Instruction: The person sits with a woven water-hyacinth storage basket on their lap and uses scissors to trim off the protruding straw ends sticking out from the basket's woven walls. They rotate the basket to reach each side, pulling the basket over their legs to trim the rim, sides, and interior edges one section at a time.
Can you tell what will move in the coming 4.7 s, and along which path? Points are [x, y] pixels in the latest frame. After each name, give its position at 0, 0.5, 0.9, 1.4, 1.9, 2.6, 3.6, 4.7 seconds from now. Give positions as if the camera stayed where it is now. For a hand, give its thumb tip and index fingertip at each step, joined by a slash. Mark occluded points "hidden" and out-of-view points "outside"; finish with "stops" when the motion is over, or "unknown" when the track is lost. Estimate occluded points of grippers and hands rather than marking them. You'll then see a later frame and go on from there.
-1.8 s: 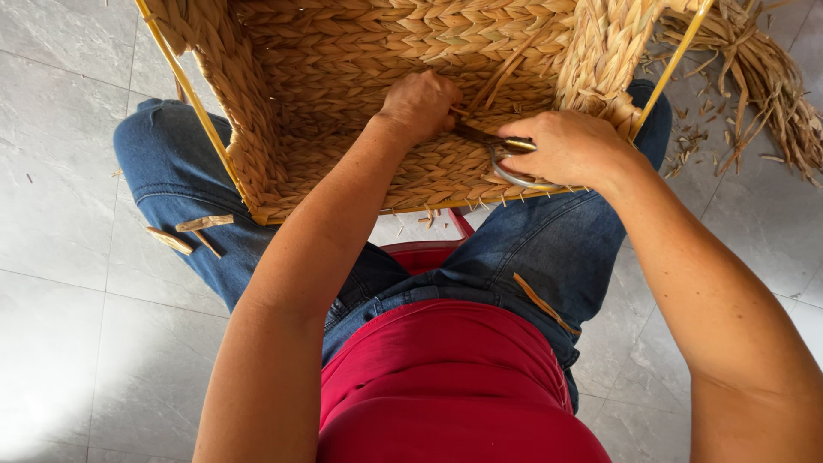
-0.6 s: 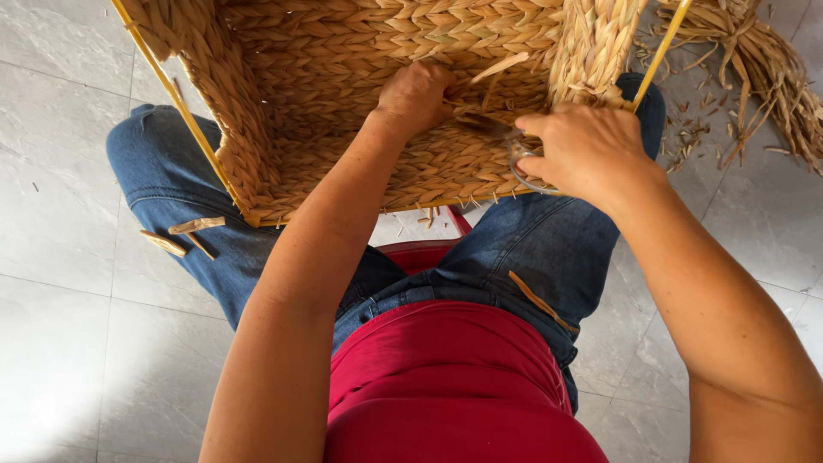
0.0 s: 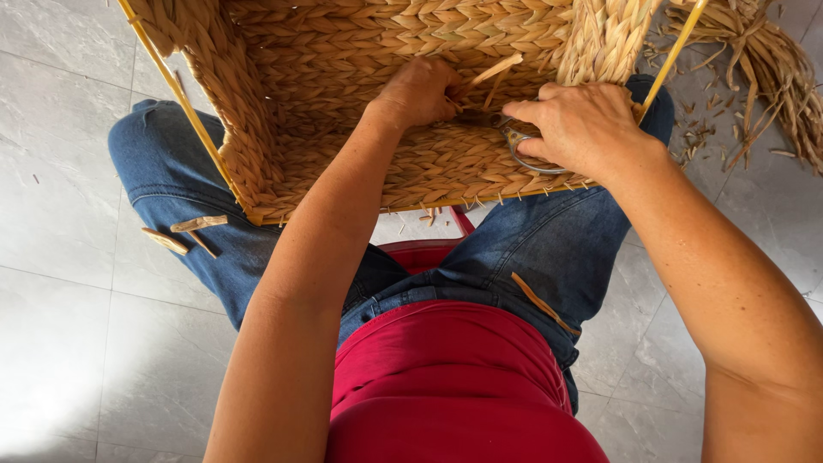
woven water-hyacinth basket: [404, 84] [408, 82] [419, 80] [423, 76] [422, 77] [423, 76] [427, 74] [434, 74]
metal scissors: [512, 131] [507, 132] [516, 142] [517, 202] [463, 209] [540, 201] [484, 171] [475, 138]
long pale straw piece: [489, 73] [491, 67] [388, 33] [443, 99] [414, 90] outside hidden hidden
left hand: [453, 115]/[454, 98] [454, 102]/[459, 90] [411, 88]/[406, 91] [421, 170]/[412, 161] [404, 157]/[397, 152] [113, 102]/[107, 108] [364, 142]/[364, 135] [304, 96]/[307, 69]
right hand: [521, 154]/[512, 110] [518, 159]/[504, 121] [531, 182]/[521, 127] [518, 252]/[518, 187] [467, 241]/[453, 189] [539, 248]/[539, 180] [490, 212]/[480, 153] [483, 171]/[469, 127]

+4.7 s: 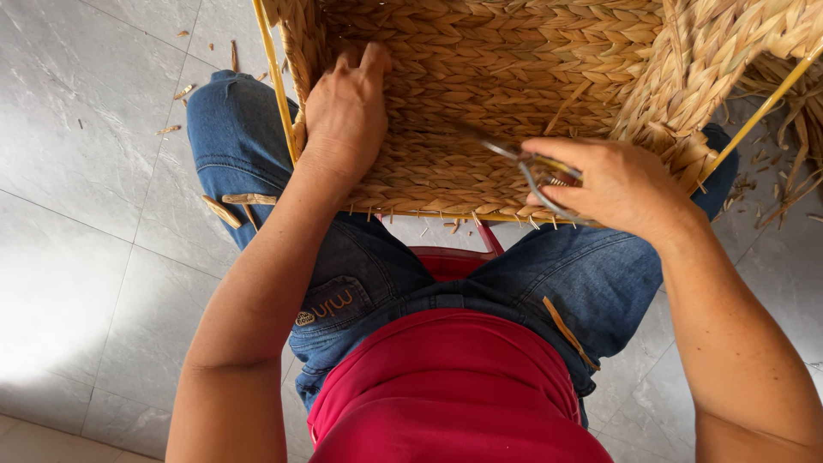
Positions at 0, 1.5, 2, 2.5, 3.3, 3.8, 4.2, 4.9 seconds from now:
woven water-hyacinth basket: [499, 93] [509, 86] [514, 77] [516, 65] [510, 64] [497, 62] stops
metal scissors: [530, 162] [438, 144] [434, 141] [422, 142] [583, 38] [569, 29] [571, 26] [575, 55]
left hand: [367, 93]/[375, 68] [385, 88]/[380, 76] [388, 87]/[380, 73] [392, 73]/[381, 57] [471, 16]/outside [477, 28]/outside [476, 13]/outside outside
right hand: [532, 196]/[525, 150] [440, 167]/[431, 131] [440, 164]/[429, 130] [426, 160]/[415, 131] [576, 77]/[602, 15] [560, 68]/[586, 12] [558, 67]/[589, 11] [562, 91]/[587, 34]

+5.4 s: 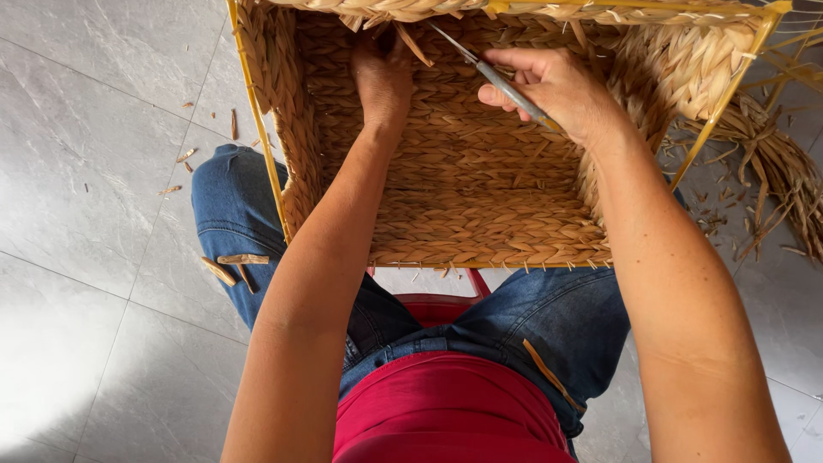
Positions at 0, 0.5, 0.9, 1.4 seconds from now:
metal scissors: [494, 77] [495, 65] [487, 58] [514, 96]
left hand: [411, 11]/[405, 5] [403, 10]/[410, 13] [406, 7]/[413, 6] [400, 49]/[400, 32]
right hand: [481, 97]/[485, 55] [485, 81]/[482, 43] [476, 79]/[477, 38] [504, 139]/[523, 86]

